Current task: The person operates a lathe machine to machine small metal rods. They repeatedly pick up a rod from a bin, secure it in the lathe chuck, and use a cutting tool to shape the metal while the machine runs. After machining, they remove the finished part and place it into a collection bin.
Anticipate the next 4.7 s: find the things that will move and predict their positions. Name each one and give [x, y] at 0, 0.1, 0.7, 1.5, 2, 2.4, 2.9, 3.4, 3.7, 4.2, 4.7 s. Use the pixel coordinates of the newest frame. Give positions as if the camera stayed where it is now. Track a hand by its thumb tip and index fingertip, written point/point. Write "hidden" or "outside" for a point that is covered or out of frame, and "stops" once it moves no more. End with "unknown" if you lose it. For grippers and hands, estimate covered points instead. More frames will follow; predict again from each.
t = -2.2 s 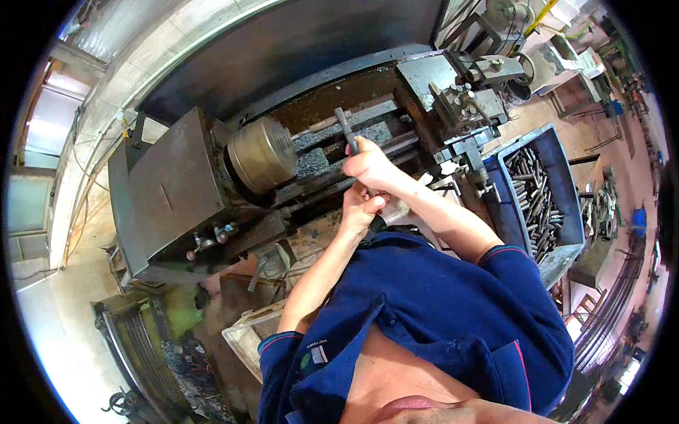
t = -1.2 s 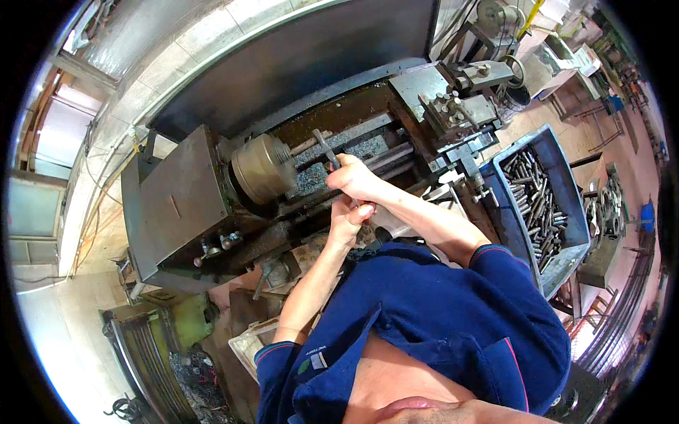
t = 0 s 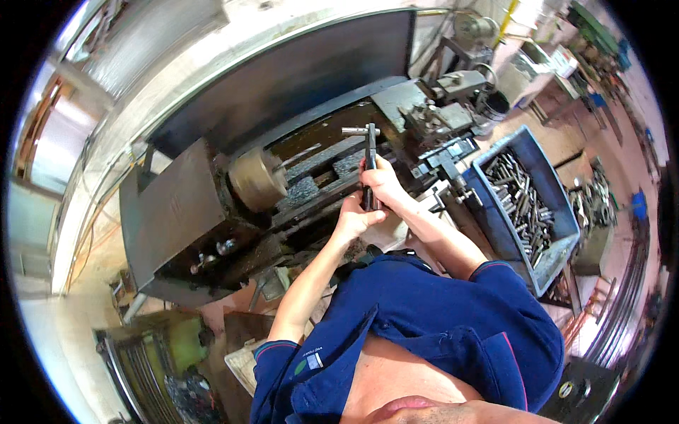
red-and-black-handled pliers: [369, 166] [384, 170] [461, 215] [479, 227] [405, 266] [387, 287] [390, 279] [359, 298] [345, 328] [359, 308] [370, 298]
short steel rod: [359, 131] [382, 135] [483, 198] hidden hidden hidden hidden hidden hidden hidden hidden
short steel rod: hidden hidden hidden hidden hidden hidden hidden [285, 376] [298, 332] [320, 309] [337, 288]
left hand: [385, 215]/[376, 197] [392, 219]/[376, 192] [443, 253]/[434, 210] [401, 267]/[385, 257] [305, 383]/[299, 384] [333, 370]/[328, 372] [330, 374]/[329, 372] [278, 384]/[281, 383] [286, 344]/[287, 344] [317, 319]/[312, 314] [303, 300]/[303, 292]
right hand: [361, 175]/[362, 170] [380, 181]/[375, 166] [457, 219]/[452, 198] [499, 217]/[469, 210] [411, 256]/[387, 254] [388, 273]/[369, 276] [391, 265]/[374, 271] [364, 301]/[348, 300] [359, 338]/[351, 333] [361, 322]/[360, 312] [370, 311]/[370, 303]

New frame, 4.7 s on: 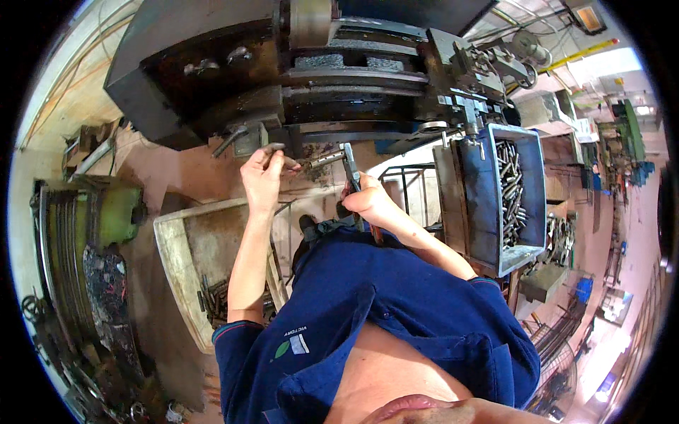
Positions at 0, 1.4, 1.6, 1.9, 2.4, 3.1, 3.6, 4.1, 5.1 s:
red-and-black-handled pliers: [355, 185] [399, 64] [401, 63] [410, 67] [371, 59] [370, 56] [381, 57] [375, 57] [375, 55]
short steel rod: [325, 159] [386, 35] [389, 32] [397, 37] [354, 31] [352, 29] [367, 31] [356, 31] [358, 29]
left hand: [284, 155]/[287, 148] [417, 100]/[406, 90] [418, 100]/[408, 89] [424, 105]/[415, 94] [397, 98]/[388, 90] stops
right hand: [350, 199]/[351, 193] [391, 69]/[390, 63] [393, 68]/[393, 62] [402, 72]/[400, 65] [365, 66]/[366, 63] stops

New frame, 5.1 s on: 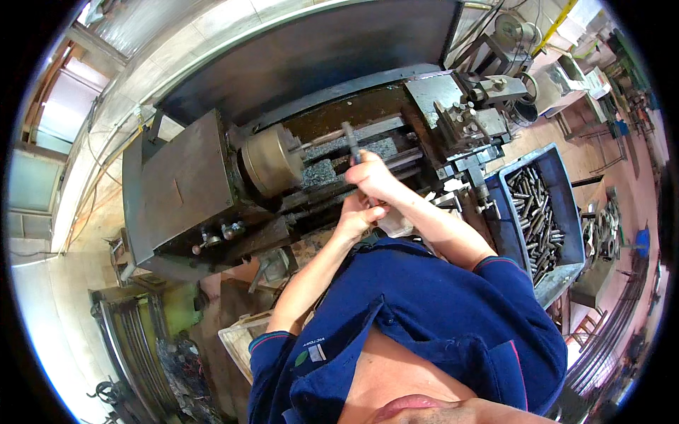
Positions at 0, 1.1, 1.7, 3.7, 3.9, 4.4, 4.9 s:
red-and-black-handled pliers: [356, 161] [350, 162] [375, 155] [429, 268] [402, 279] [399, 289] [375, 303]
short steel rod: [329, 137] [324, 138] [349, 128] hidden hidden hidden hidden
left hand: [387, 210]/[382, 198] [381, 207]/[377, 197] [401, 205]/[394, 194] [299, 339]/[291, 334] [315, 370]/[310, 369] [323, 365]/[319, 363] [287, 377]/[288, 375]
right hand: [351, 172]/[353, 168] [342, 171]/[345, 169] [367, 164]/[368, 163] [434, 255]/[414, 259] [401, 264]/[385, 269] [394, 277]/[381, 281] [379, 303]/[362, 299]

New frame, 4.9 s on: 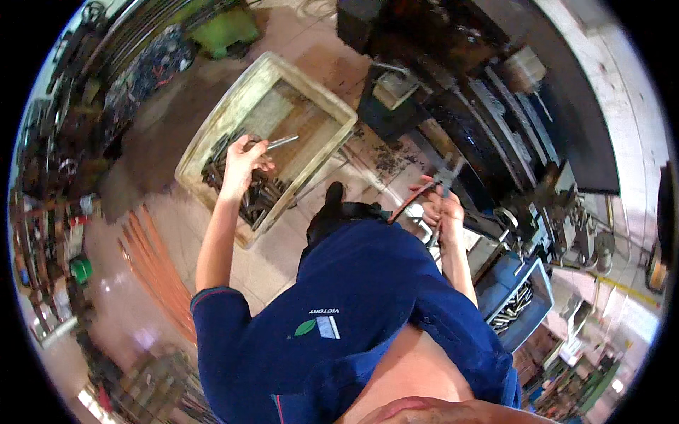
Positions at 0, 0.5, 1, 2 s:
red-and-black-handled pliers: [431, 194] [427, 183] [431, 190] [521, 163]
short steel rod: [275, 144] [415, 139] [430, 149] [534, 137]
left hand: [266, 144]/[266, 145] [407, 139]/[406, 135] [428, 142]/[427, 142] [504, 197]/[507, 182]
right hand: [437, 197]/[425, 180] [419, 207]/[411, 189] [415, 202]/[425, 198] [513, 161]/[516, 157]

